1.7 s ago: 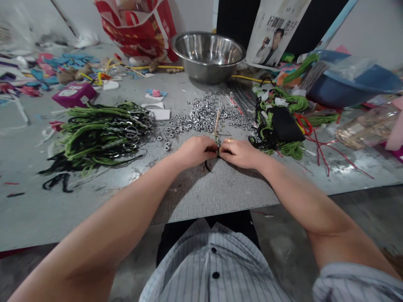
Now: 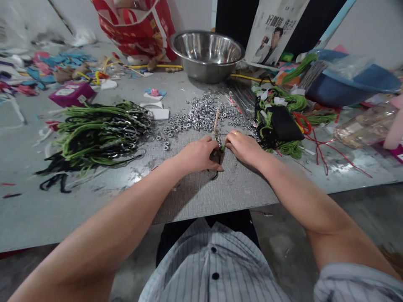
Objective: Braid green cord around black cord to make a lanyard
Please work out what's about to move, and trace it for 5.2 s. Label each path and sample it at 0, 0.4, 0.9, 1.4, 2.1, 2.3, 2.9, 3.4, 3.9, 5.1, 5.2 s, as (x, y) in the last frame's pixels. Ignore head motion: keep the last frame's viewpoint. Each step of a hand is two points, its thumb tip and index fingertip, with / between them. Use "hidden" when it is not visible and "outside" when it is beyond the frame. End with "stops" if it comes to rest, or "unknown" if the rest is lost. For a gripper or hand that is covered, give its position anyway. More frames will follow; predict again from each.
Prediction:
left hand: (220, 169)/(217, 151) (221, 176)/(219, 150) (206, 146)/(211, 148) (213, 146)/(213, 148) (212, 146)/(213, 149) (212, 149)/(214, 150) (214, 155)/(216, 155) (212, 155)/(215, 154) (207, 156)/(211, 157) (223, 163)/(212, 136) (223, 165)/(211, 135)
right hand: (227, 144)/(226, 145) (227, 143)/(225, 145) (206, 172)/(211, 167) (217, 145)/(218, 147) (215, 157)/(215, 154) (217, 158)/(216, 155) (220, 155)/(222, 154) (221, 159)/(219, 160) (224, 171)/(234, 175) (221, 167)/(221, 142) (222, 167)/(224, 140)

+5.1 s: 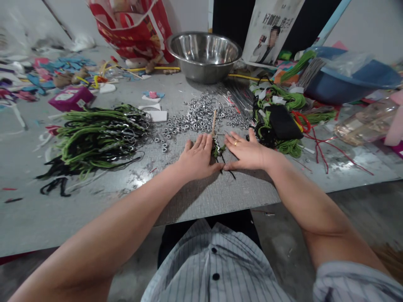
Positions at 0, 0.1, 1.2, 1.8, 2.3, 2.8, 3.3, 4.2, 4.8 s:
left hand: (222, 163)/(210, 136) (222, 166)/(209, 135) (212, 148)/(212, 149) (212, 154)/(208, 151) (210, 155)/(208, 157) (207, 162)/(203, 165) (204, 162)/(203, 166) (207, 153)/(207, 156) (212, 157)/(205, 159)
right hand: (221, 167)/(220, 142) (221, 167)/(223, 140) (224, 149)/(223, 149) (222, 150)/(220, 151) (219, 156)/(221, 153) (226, 156)/(226, 158) (223, 152)/(225, 156) stops

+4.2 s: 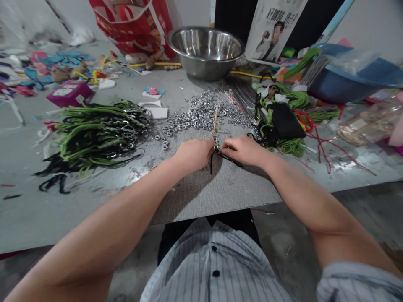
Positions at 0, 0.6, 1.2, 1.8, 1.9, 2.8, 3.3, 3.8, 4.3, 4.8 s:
green and black braided lanyard: (217, 147) (219, 148) (218, 150) (219, 151) (219, 151) (221, 148) (222, 148) (220, 132) (219, 130) (220, 128)
left hand: (208, 151)/(208, 154) (213, 155)/(206, 157) (210, 160)/(206, 164) (208, 163)/(203, 168) (208, 164)/(204, 169) (210, 145)/(214, 143) (213, 146)/(222, 141) (217, 134)/(227, 116) (212, 129)/(222, 110) (212, 119)/(219, 107)
right hand: (222, 151)/(223, 154) (224, 154)/(225, 155) (229, 157)/(230, 160) (231, 165)/(237, 162) (231, 164)/(237, 163) (220, 137)/(213, 135) (217, 139)/(210, 132) (218, 132)/(216, 103) (219, 131)/(218, 106) (214, 134)/(211, 112)

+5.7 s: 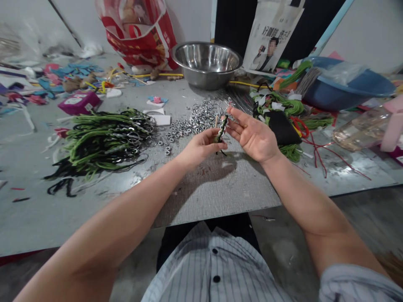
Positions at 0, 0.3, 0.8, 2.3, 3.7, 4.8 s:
left hand: (224, 146)/(227, 134) (221, 139)/(226, 142) (219, 140)/(222, 147) (120, 86)/(104, 68) (208, 144)/(211, 144) (222, 139)/(222, 152)
right hand: (249, 116)/(230, 112) (252, 112)/(238, 112) (252, 114)/(241, 113) (249, 123)/(244, 120) (254, 135)/(252, 135) (225, 144)/(228, 148)

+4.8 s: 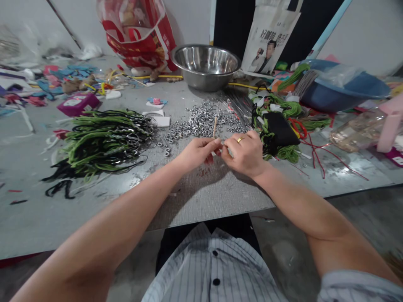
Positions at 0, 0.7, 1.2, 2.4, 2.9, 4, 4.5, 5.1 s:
thin clear plastic string: (219, 149) (224, 149) (225, 155) (224, 145) (224, 149) (225, 141) (215, 145) (222, 147)
left hand: (221, 141)/(221, 153) (222, 158)/(219, 161) (226, 166)/(222, 166) (220, 144)/(222, 144) (220, 153)/(222, 155) (212, 133)/(214, 136) (215, 135)/(217, 135) (221, 149)/(224, 155)
right hand: (224, 145)/(227, 149) (229, 136)/(225, 134) (232, 138)/(233, 140) (221, 149)/(220, 153) (221, 148)/(226, 147) (241, 127)/(235, 130) (219, 155)/(214, 158) (220, 148)/(227, 152)

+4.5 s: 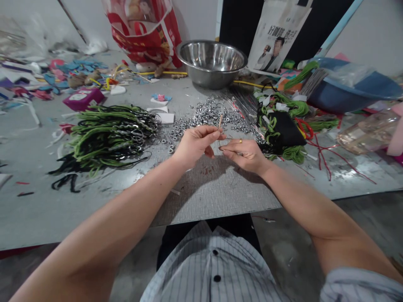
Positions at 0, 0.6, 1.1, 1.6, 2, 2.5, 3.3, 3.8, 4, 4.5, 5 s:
thin clear plastic string: (220, 143) (227, 145) (230, 142) (228, 142) (229, 142) (225, 137) (218, 148) (226, 143) stops
left hand: (220, 133)/(222, 133) (226, 147)/(228, 153) (229, 145)/(224, 148) (228, 142)/(223, 146) (229, 146)/(226, 148) (221, 134)/(225, 137) (217, 145)/(220, 145) (225, 147)/(224, 152) (226, 143)/(228, 146) (227, 141)/(229, 143) (230, 142)/(231, 145)
right hand: (223, 153)/(218, 156) (225, 146)/(232, 151) (239, 130)/(241, 134) (242, 128)/(246, 107) (237, 133)/(227, 129) (230, 138)/(222, 128) (220, 152)/(219, 152) (228, 137)/(223, 136) (226, 144)/(216, 131) (222, 151)/(220, 120) (222, 151)/(216, 135)

